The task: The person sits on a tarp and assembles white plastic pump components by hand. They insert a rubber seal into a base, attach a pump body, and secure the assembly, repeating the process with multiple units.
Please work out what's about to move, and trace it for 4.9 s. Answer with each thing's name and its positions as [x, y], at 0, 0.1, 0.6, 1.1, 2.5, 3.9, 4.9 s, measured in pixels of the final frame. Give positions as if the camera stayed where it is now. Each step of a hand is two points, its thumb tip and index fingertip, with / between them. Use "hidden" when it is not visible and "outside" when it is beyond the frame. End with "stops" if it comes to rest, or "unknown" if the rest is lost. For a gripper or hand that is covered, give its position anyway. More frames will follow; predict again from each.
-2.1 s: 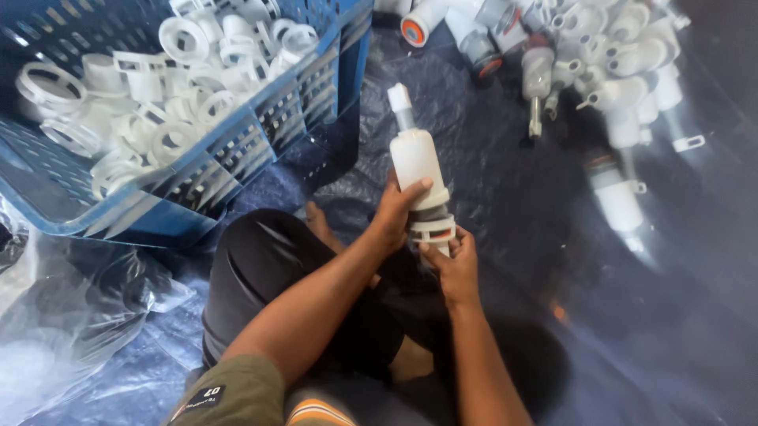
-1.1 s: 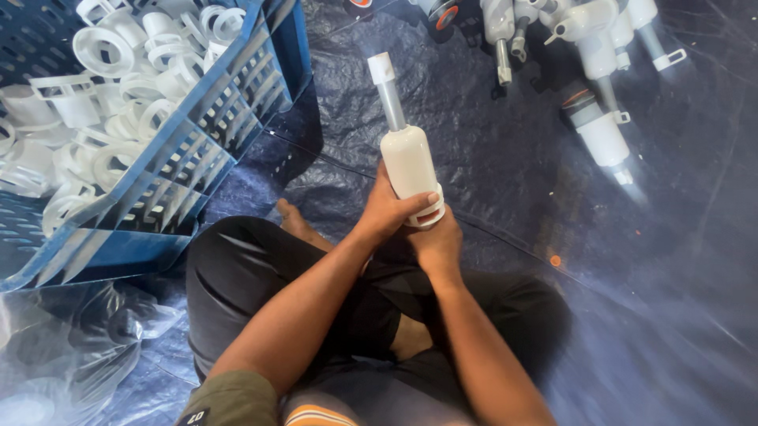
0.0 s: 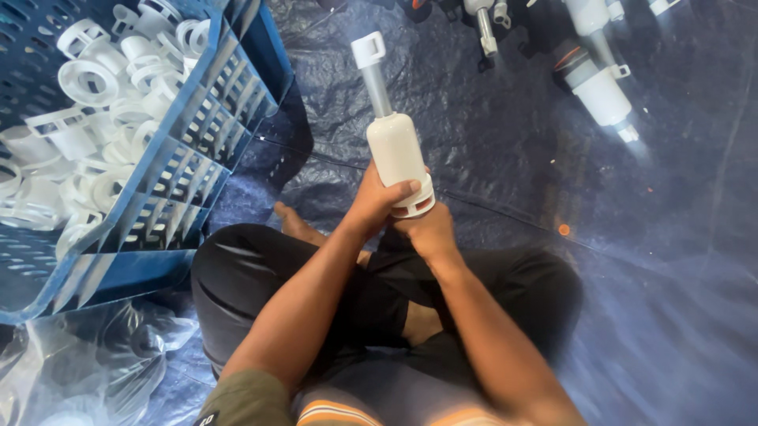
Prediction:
white pump body with grey stem: [394, 149] [394, 150] [385, 153] [406, 154] [390, 145] [407, 168] [420, 161]
white slotted plastic base: [413, 204] [414, 203] [415, 201] [415, 218] [413, 199] [395, 228] [417, 217]
left hand: [415, 183]/[412, 154] [417, 182]/[413, 155] [415, 175]/[401, 160] [416, 191]/[433, 177] [417, 162]/[399, 125] [415, 196]/[431, 157] [441, 189]/[421, 141]
right hand: [392, 217]/[401, 206] [392, 215]/[409, 201] [404, 203]/[421, 200] [403, 232]/[401, 215] [390, 201]/[412, 181] [379, 253]/[378, 232] [392, 233]/[399, 212]

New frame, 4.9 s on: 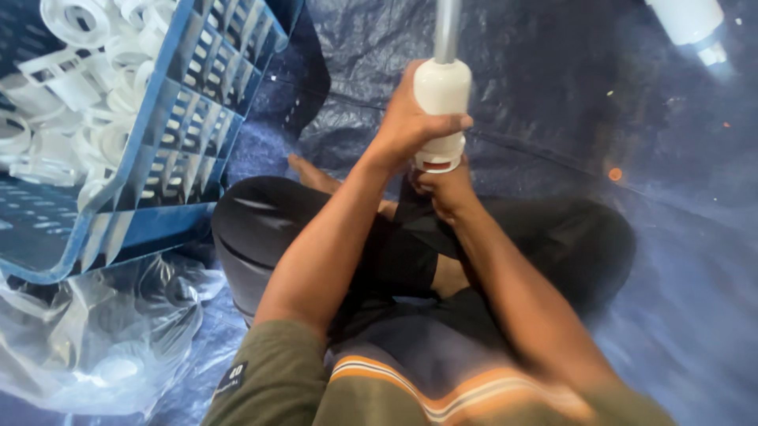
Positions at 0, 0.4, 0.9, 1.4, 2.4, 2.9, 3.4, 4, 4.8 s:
white pump body with grey stem: [442, 95] [454, 118] [475, 75] [503, 102] [523, 99] [487, 83] [502, 57] [431, 96] [426, 108]
white slotted plastic base: [439, 160] [436, 183] [461, 132] [487, 140] [492, 154] [474, 148] [474, 120] [455, 133] [436, 146]
left hand: [465, 123]/[442, 70] [448, 152]/[471, 97] [422, 326]/[433, 308] outside [458, 206]/[465, 175] [462, 174]/[464, 164] [449, 174]/[461, 152] outside outside
right hand: [414, 178]/[420, 155] [416, 207]/[413, 185] [429, 148]/[443, 138] [444, 153]/[485, 122] [445, 151]/[514, 136] [440, 141]/[501, 122] [451, 122]/[472, 112] [419, 141]/[425, 125] [435, 132]/[433, 124]

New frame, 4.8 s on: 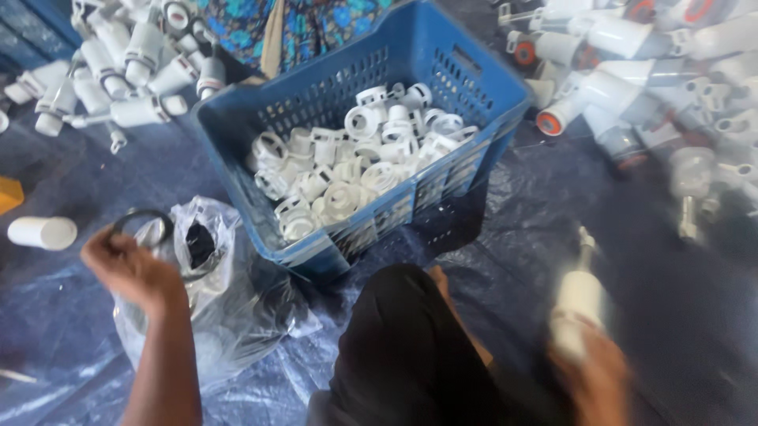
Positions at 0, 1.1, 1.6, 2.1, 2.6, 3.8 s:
white pump body with grey stem: [578, 302] [601, 286] [597, 288] [601, 301] [604, 321] [593, 318]
white slotted plastic base: [571, 337] [590, 318] [597, 326] [582, 332] [598, 337] [605, 307]
black rubber seal ring: [142, 228] [577, 309] [608, 324] [589, 320] [597, 340] [603, 320]
left hand: [126, 236]/[129, 229] [591, 312]/[585, 302] [594, 315]/[594, 307] [591, 309]/[590, 311] [596, 300]/[601, 301] [591, 297]/[601, 287]
right hand: [579, 327]/[575, 317] [590, 328]/[607, 313] [613, 337]/[614, 317] [612, 336]/[605, 329] [595, 349]/[627, 320] [586, 318]/[602, 288]

